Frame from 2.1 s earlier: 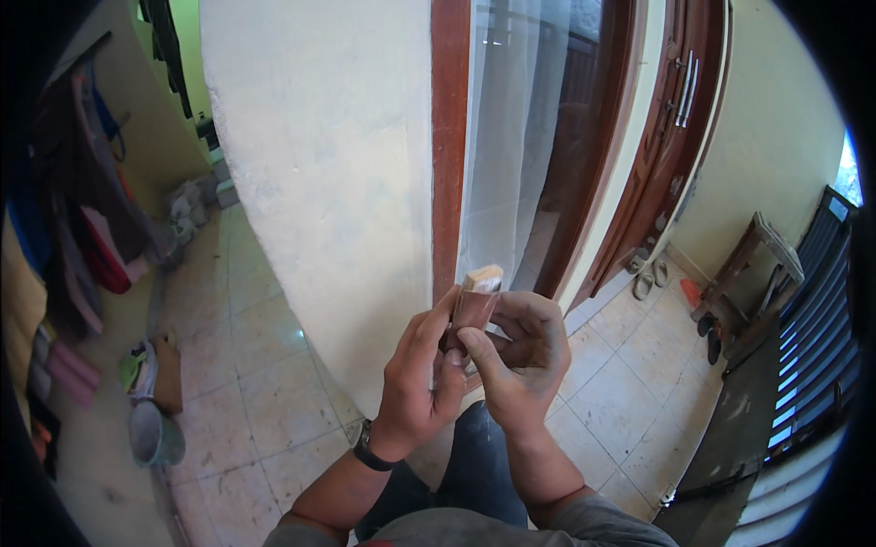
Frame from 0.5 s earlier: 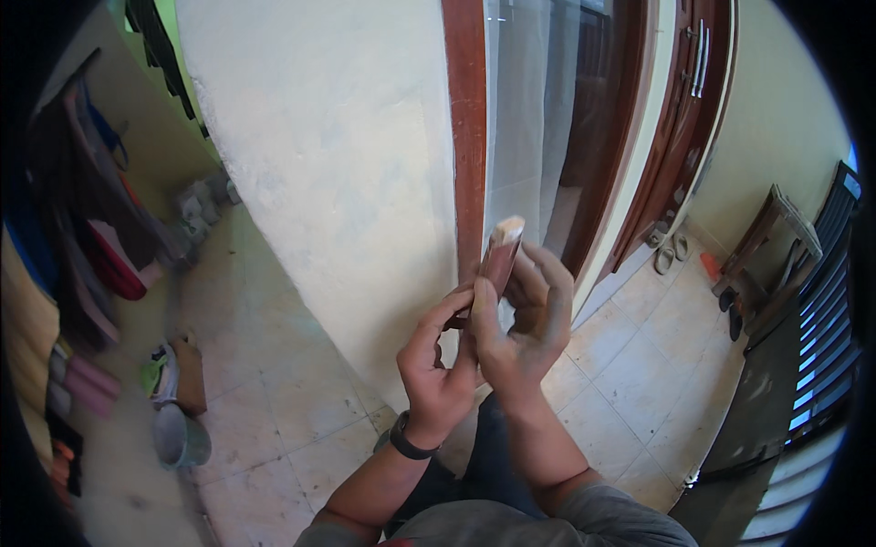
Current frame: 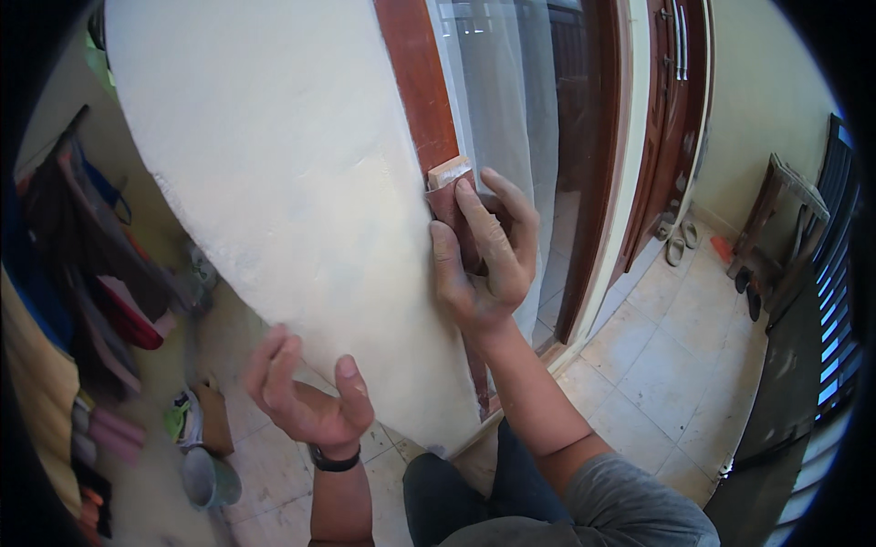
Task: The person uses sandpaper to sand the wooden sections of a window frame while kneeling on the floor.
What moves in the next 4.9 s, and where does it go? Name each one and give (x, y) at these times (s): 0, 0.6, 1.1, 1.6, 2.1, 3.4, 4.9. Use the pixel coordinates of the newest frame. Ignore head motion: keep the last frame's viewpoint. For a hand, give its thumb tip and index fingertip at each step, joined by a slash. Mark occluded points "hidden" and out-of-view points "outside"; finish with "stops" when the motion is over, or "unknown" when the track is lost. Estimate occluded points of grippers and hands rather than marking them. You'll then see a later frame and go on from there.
small wooden block: (460, 212) (450, 203) (457, 224) (461, 249) (434, 185) (472, 334) (490, 358)
piece of brown sandpaper: (452, 212) (443, 206) (454, 230) (460, 253) (439, 186) (475, 336) (492, 360)
left hand: (339, 363)/(285, 341) (335, 342)/(256, 314) (341, 354)/(253, 311) (326, 378)/(243, 316) (326, 380)/(247, 313) (342, 379)/(240, 310) (300, 363)/(223, 289)
right hand: (441, 221)/(457, 180) (439, 220)/(445, 190) (440, 240)/(452, 210) (432, 254)/(446, 223) (433, 225)/(441, 193) (447, 332)/(462, 315) (460, 353)/(470, 341)

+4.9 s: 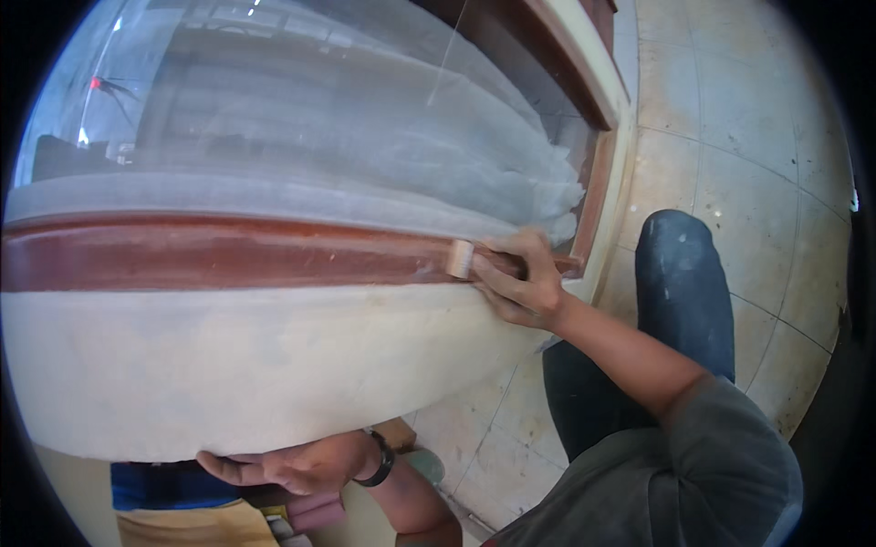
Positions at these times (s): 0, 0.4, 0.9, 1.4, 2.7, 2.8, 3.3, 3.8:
small wooden block: (487, 264) (472, 282) (506, 273) (456, 299) (409, 310) (353, 291) (417, 337) (392, 333)
piece of brown sandpaper: (493, 264) (478, 283) (512, 274) (461, 297) (415, 311) (363, 290) (421, 338) (394, 336)
left hand: (251, 476)/(187, 456) (252, 461)/(200, 441) (245, 400)/(197, 427) (260, 442)/(213, 438) (239, 457)/(213, 453) (239, 464)/(215, 450) (244, 478)/(220, 462) (263, 490)/(235, 460)
right hand: (449, 283)/(436, 272) (451, 297)/(441, 279) (473, 284)/(465, 273) (480, 313)/(473, 304) (387, 318)/(355, 306) (389, 321)/(350, 308) (391, 341)/(366, 337) (376, 325)/(351, 325)

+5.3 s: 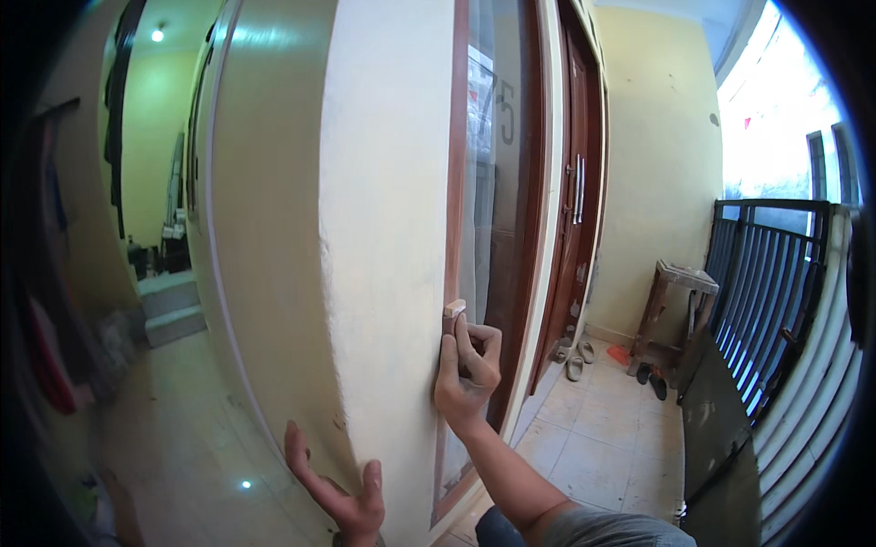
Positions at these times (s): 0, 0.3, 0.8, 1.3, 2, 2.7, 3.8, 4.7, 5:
small wooden block: (458, 328) (473, 44) (462, 123) (466, 71) (463, 480) (471, 527) (437, 539) (260, 488) (276, 527)
piece of brown sandpaper: (456, 328) (473, 46) (462, 130) (464, 75) (464, 483) (475, 523) (470, 543) (455, 466) (460, 448)
left hand: (370, 461)/(290, 431) (352, 435)/(258, 387) (330, 378)/(257, 319) (370, 374)/(282, 303) (338, 374)/(273, 332) (479, 517)/(466, 505) (449, 541)/outside (289, 458)/(254, 436) (268, 478)/(285, 432)
right hand: (448, 313)/(449, 292) (454, 67)/(456, 66) (452, 137)/(462, 117) (446, 92)/(460, 80) (459, 487)/(463, 471) (479, 515)/(464, 513) (481, 546)/(482, 524) (450, 463)/(460, 447) (447, 462)/(471, 440)

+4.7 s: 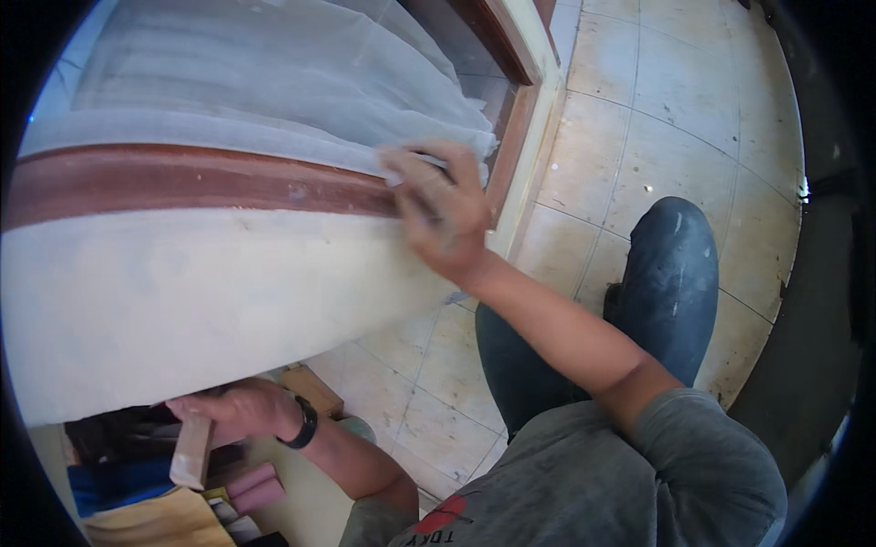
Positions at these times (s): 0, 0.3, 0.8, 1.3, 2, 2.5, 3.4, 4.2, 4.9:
small wooden block: (194, 444) (204, 494) outside outside outside (188, 537) (184, 524) hidden hidden
piece of brown sandpaper: (408, 189) (297, 241) (224, 317) (337, 278) (308, 260) (397, 247) (381, 223) (441, 222) (441, 239)
left hand: (188, 393)/(170, 390) (181, 447)/(151, 405) (185, 514)/(149, 463) (181, 497)/(144, 445) (162, 521)/(118, 438) (145, 491)/(125, 414) (143, 508)/(106, 406) (141, 496)/(107, 422) (125, 478)/(105, 435)
right hand: (403, 181)/(391, 154) (308, 267)/(281, 230) (281, 372)/(202, 310) (345, 313)/(306, 250) (358, 306)/(323, 248) (404, 288)/(399, 235) (411, 271)/(395, 225) (464, 249)/(455, 219) (454, 267)/(452, 226)

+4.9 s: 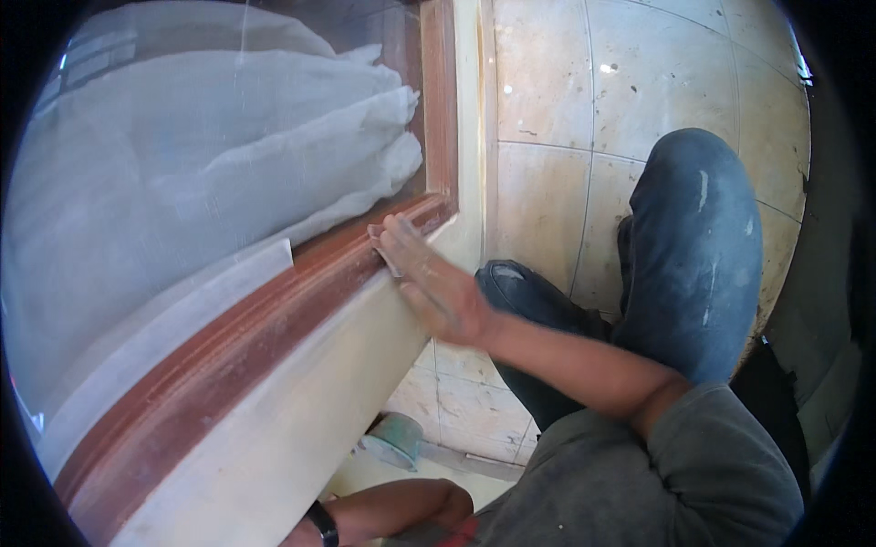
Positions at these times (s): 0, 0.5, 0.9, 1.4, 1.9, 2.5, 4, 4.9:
small wooden block: hidden hidden hidden hidden hidden (385, 401) (462, 301) (466, 302)
piece of brown sandpaper: (385, 248) (404, 252) (434, 220) (444, 220) (474, 197) (429, 240) (450, 182) (441, 196)
left hand: outside outside outside outside outside (330, 404)/(345, 393) (461, 290)/(469, 306) (470, 289)/(469, 308)
right hand: (411, 274)/(392, 227) (421, 263)/(412, 222) (424, 261)/(413, 222) (438, 251)/(430, 211) (444, 248)/(434, 203) (418, 294)/(400, 249) (449, 202)/(449, 177) (445, 212)/(429, 185)

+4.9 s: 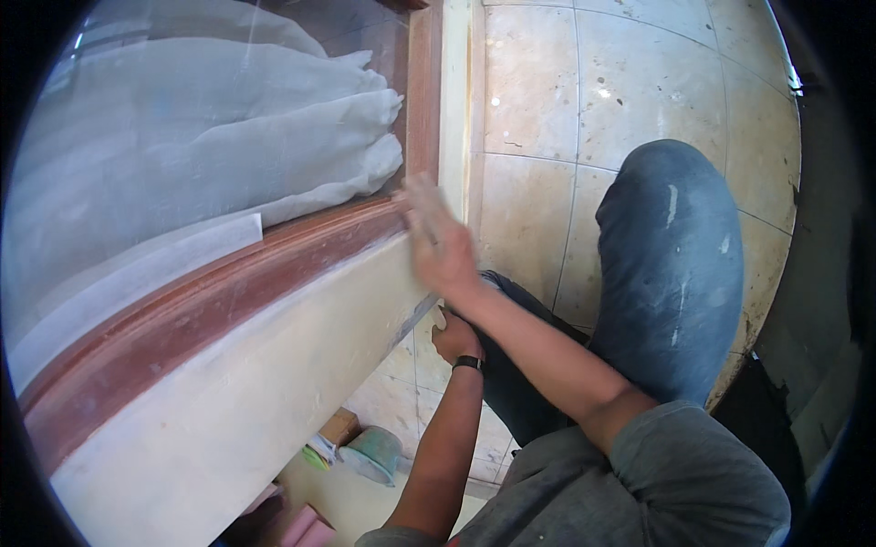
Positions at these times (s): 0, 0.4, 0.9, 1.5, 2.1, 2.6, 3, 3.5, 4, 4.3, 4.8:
piece of brown sandpaper: (407, 202) (413, 204) (416, 200) (397, 205) (363, 213) (364, 212) (308, 262) (394, 204) (423, 203) (432, 103) (425, 197)
right hand: (410, 218)/(395, 192) (407, 222)/(388, 199) (414, 230)/(399, 204) (399, 235)/(377, 214) (377, 243)/(355, 215) (364, 266)/(336, 229) (367, 262)/(341, 229) (410, 231)/(397, 198) (440, 211)/(418, 182) (444, 151)/(424, 113) (441, 204)/(418, 163)

